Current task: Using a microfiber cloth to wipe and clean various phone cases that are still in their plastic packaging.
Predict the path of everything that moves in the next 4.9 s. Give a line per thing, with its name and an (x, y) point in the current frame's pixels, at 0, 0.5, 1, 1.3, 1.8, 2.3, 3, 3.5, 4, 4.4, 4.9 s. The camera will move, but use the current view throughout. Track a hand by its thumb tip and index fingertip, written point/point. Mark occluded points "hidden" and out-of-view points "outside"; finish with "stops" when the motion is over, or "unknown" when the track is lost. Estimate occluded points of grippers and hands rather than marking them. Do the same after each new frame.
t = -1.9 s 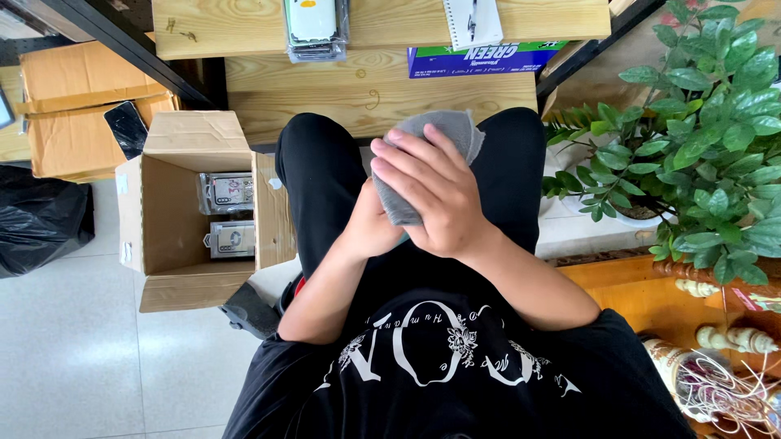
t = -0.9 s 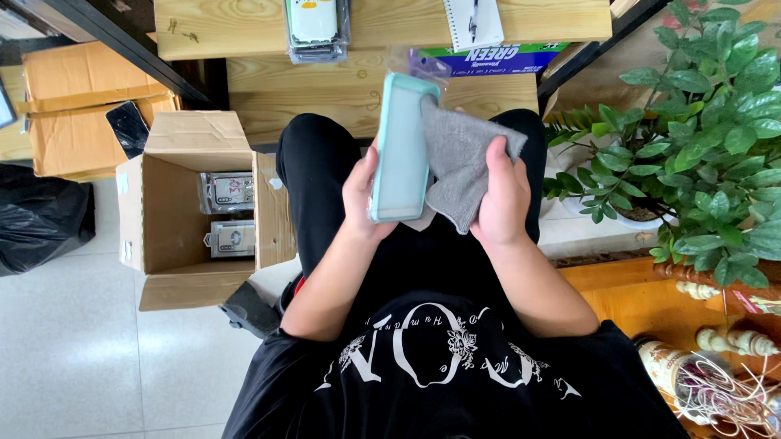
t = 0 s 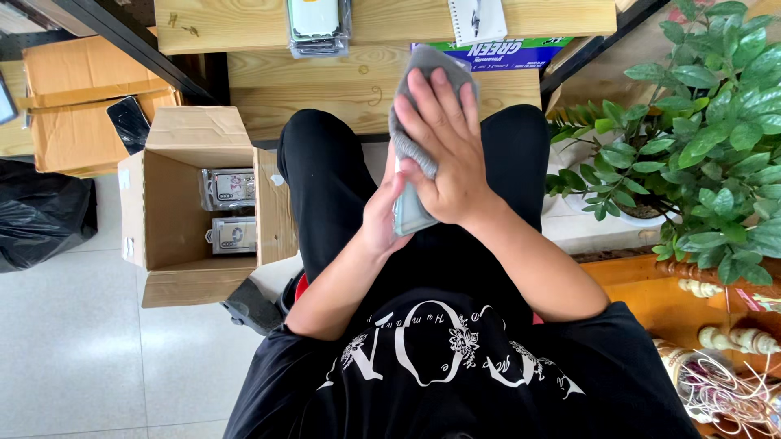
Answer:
gray microfiber cloth: (431, 104) (480, 143) (408, 165) (436, 103) (510, 94) (416, 175) (509, 114) (404, 167) (451, 116) (425, 149) (425, 165)
mint green phone case in plastic wrap: (412, 183) (398, 142) (414, 113) (420, 195) (412, 153) (391, 147) (419, 152) (409, 111) (421, 185) (396, 194) (412, 189)
left hand: (392, 168)/(416, 134) (358, 149)/(378, 94) (336, 155)/(395, 127) (417, 201)/(403, 122) (389, 194)/(374, 104) (382, 189)/(360, 111) (401, 187)/(390, 104) (342, 164)/(390, 119) (418, 207)/(419, 132) (413, 190)/(427, 182) (410, 194)/(427, 189)
right hand: (402, 164)/(394, 103) (484, 149)/(489, 112) (384, 222)/(365, 170) (407, 160)/(392, 100) (527, 88)/(529, 81) (409, 213)/(399, 160) (508, 134)/(504, 76) (374, 232)/(358, 178) (439, 174)/(436, 105) (412, 201)/(398, 149) (395, 223)/(378, 177)

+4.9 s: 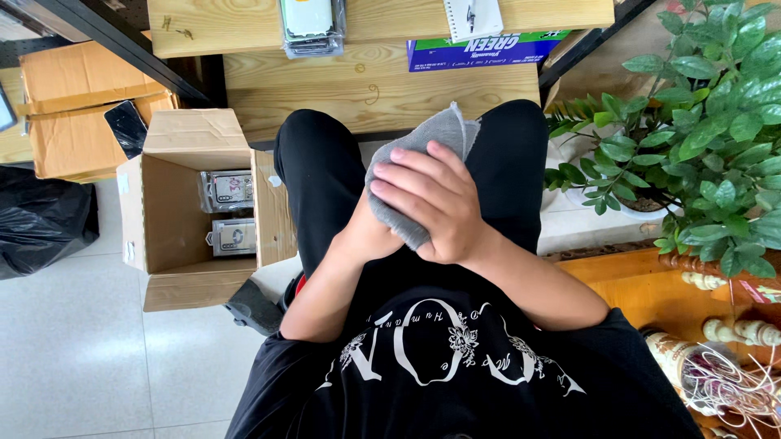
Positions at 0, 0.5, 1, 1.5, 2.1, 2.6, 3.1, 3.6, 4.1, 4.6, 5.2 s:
gray microfiber cloth: (420, 168) (465, 146) (433, 158) (462, 153) (412, 177) (397, 188) (415, 122) (463, 118) (443, 147) (434, 151) (449, 152)
mint green phone case in plastic wrap: (409, 191) (428, 185) (398, 202) (381, 170) (346, 157) (366, 148) (421, 208) (399, 195) (376, 180) (372, 169) (411, 135)
left hand: (408, 196)/(424, 191) (416, 199)/(449, 157) (416, 199)/(433, 186) (381, 155)/(373, 114) (274, 139)/(302, 92) (298, 136)/(348, 77) (394, 165)/(431, 162) (369, 153)/(434, 130) (333, 143)/(399, 123) (359, 148)/(377, 100) (405, 162)/(384, 129)
right hand: (391, 227)/(373, 181) (494, 133)/(465, 122) (410, 208)/(396, 163) (487, 143)/(469, 134) (418, 229)/(405, 188) (383, 266)/(358, 216) (398, 173)/(377, 119) (501, 85)/(462, 81) (457, 115)/(436, 126) (458, 117)/(442, 124) (458, 119)/(444, 125)

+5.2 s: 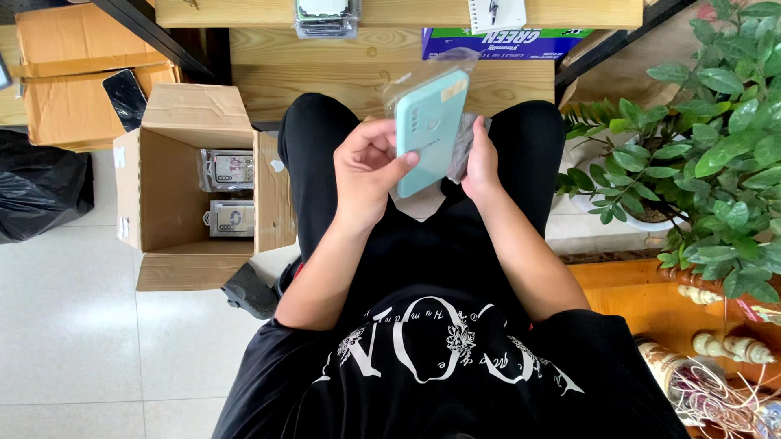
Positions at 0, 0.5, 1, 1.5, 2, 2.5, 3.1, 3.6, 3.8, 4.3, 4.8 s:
gray microfiber cloth: (461, 149) (458, 148) (460, 146) (455, 150) (454, 148) (466, 148) (425, 216) (430, 184) (425, 183) (425, 79) (433, 81)
mint green phone case in plastic wrap: (427, 132) (416, 130) (413, 149) (406, 143) (403, 147) (420, 142) (430, 150) (395, 116) (399, 111) (420, 5) outside
left hand: (419, 159)/(400, 123) (408, 149)/(390, 125) (387, 126)/(387, 120) (385, 120)/(389, 117) (377, 117)/(395, 112) (387, 135)/(389, 126) (394, 159)/(394, 145) (374, 109)/(376, 110) (383, 108)/(384, 106) (411, 139)/(408, 128) (429, 155)/(428, 144)
right hand: (474, 116)/(459, 120) (474, 115)/(460, 120) (474, 116)/(459, 120) (470, 113)/(459, 120) (470, 114)/(457, 120) (469, 106)/(470, 118) (467, 127)/(450, 128) (440, 133)/(430, 146) (422, 137)/(423, 148) (434, 24)/(438, 40) (441, 45)/(442, 61)

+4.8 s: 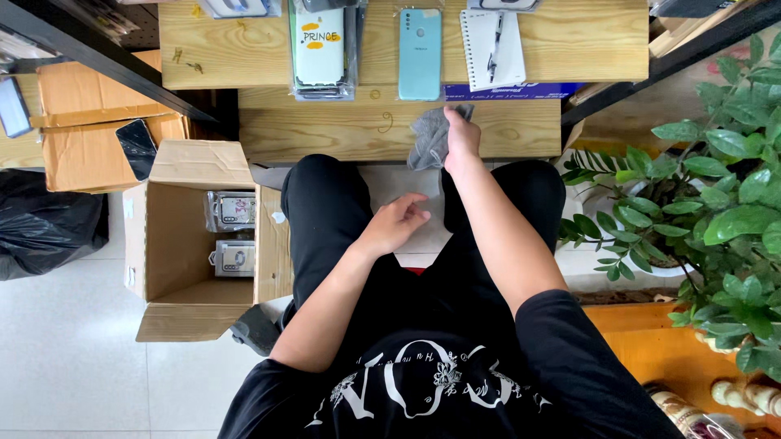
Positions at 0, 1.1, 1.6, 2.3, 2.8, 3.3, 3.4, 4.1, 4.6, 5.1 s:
gray microfiber cloth: (433, 135) (417, 183) (428, 170) (417, 167) (418, 175) (418, 162) (422, 160) (433, 158) (462, 150) (466, 205)
white PRINCE phone case in plastic bag: (320, 44) (320, 44) (320, 44) (320, 44) (320, 44) (320, 44) (320, 44) (325, 50) (416, 117) (421, 147)
left hand: (427, 215)/(427, 201) (402, 179)/(398, 168) (397, 168)/(388, 136) (370, 144)/(383, 155) (384, 149)/(390, 158) (375, 122)/(379, 142) (379, 115)/(383, 135) (332, 88)/(342, 102) (413, 185)/(394, 147) (401, 233)/(388, 172)
right hand: (440, 102)/(443, 115) (429, 154)/(427, 161) (453, 140)/(447, 151) (441, 166)/(442, 164) (436, 174)/(441, 170) (431, 157)/(425, 165) (432, 154)/(426, 159) (440, 138)/(438, 142) (444, 142)/(434, 149) (467, 164)/(462, 166)

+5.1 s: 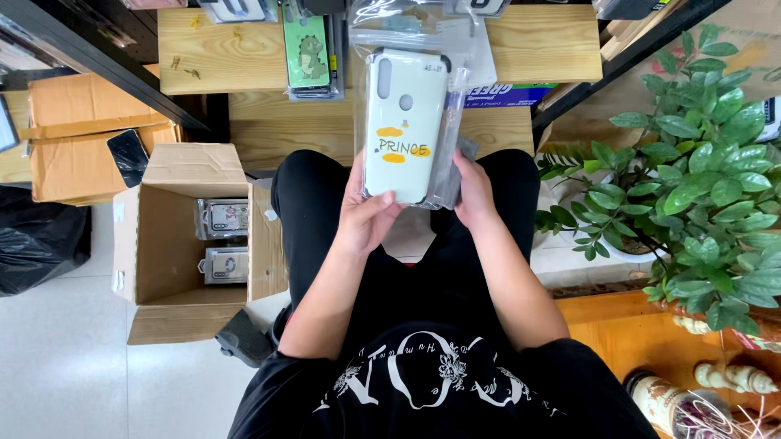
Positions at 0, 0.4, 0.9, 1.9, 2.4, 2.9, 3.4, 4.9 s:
gray microfiber cloth: (449, 183) (445, 203) (428, 187) hidden hidden (432, 207) (472, 155) (397, 244)
white PRINCE phone case in plastic bag: (405, 127) (424, 139) (432, 125) (421, 157) (420, 169) (410, 158) (411, 163) (390, 155)
left hand: (391, 195)/(377, 141) (369, 192)/(391, 152) (410, 196)/(405, 155) (399, 211)/(407, 156) (406, 188)/(419, 166) (415, 198)/(414, 175) (399, 202)/(398, 149) (371, 193)/(362, 137)
right hand: (447, 141)/(443, 150) (441, 160)/(428, 164) (429, 164)/(422, 170) (427, 168)/(421, 173) (434, 176)/(427, 181) (430, 172)/(424, 176) (478, 152)/(475, 147) (403, 274)/(377, 250)

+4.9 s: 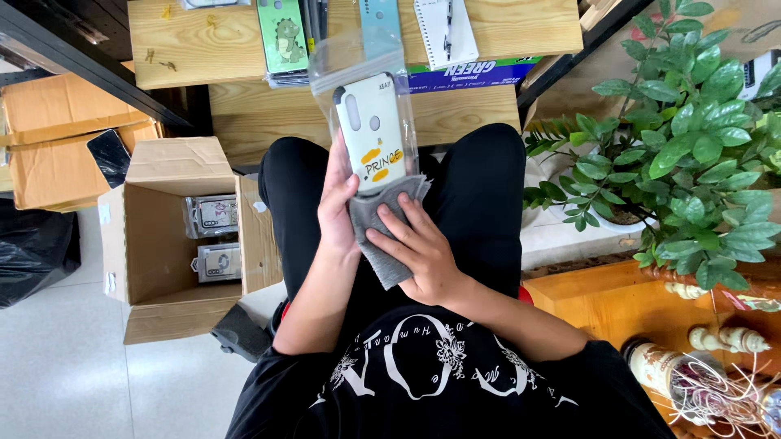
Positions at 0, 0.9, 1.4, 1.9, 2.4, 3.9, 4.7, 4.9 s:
gray microfiber cloth: (386, 226) (417, 138) (406, 178) (403, 212) (455, 206) (402, 208) (486, 171) (451, 155)
white PRINCE phone case in plastic bag: (372, 137) (404, 187) (405, 144) (391, 154) (383, 158) (402, 163) (389, 170) (400, 184)
left hand: (356, 175)/(343, 121) (400, 212)/(388, 152) (348, 216)/(377, 136) (355, 194)/(353, 131) (372, 196)/(343, 130) (343, 188)/(368, 136) (373, 188)/(350, 138) (384, 207)/(367, 152)
right hand: (393, 255)/(366, 233) (392, 204)/(382, 136) (372, 239)/(360, 187) (383, 270)/(361, 230) (471, 217)/(450, 177) (388, 274)/(358, 228) (525, 171)/(492, 123) (480, 178)/(450, 120)

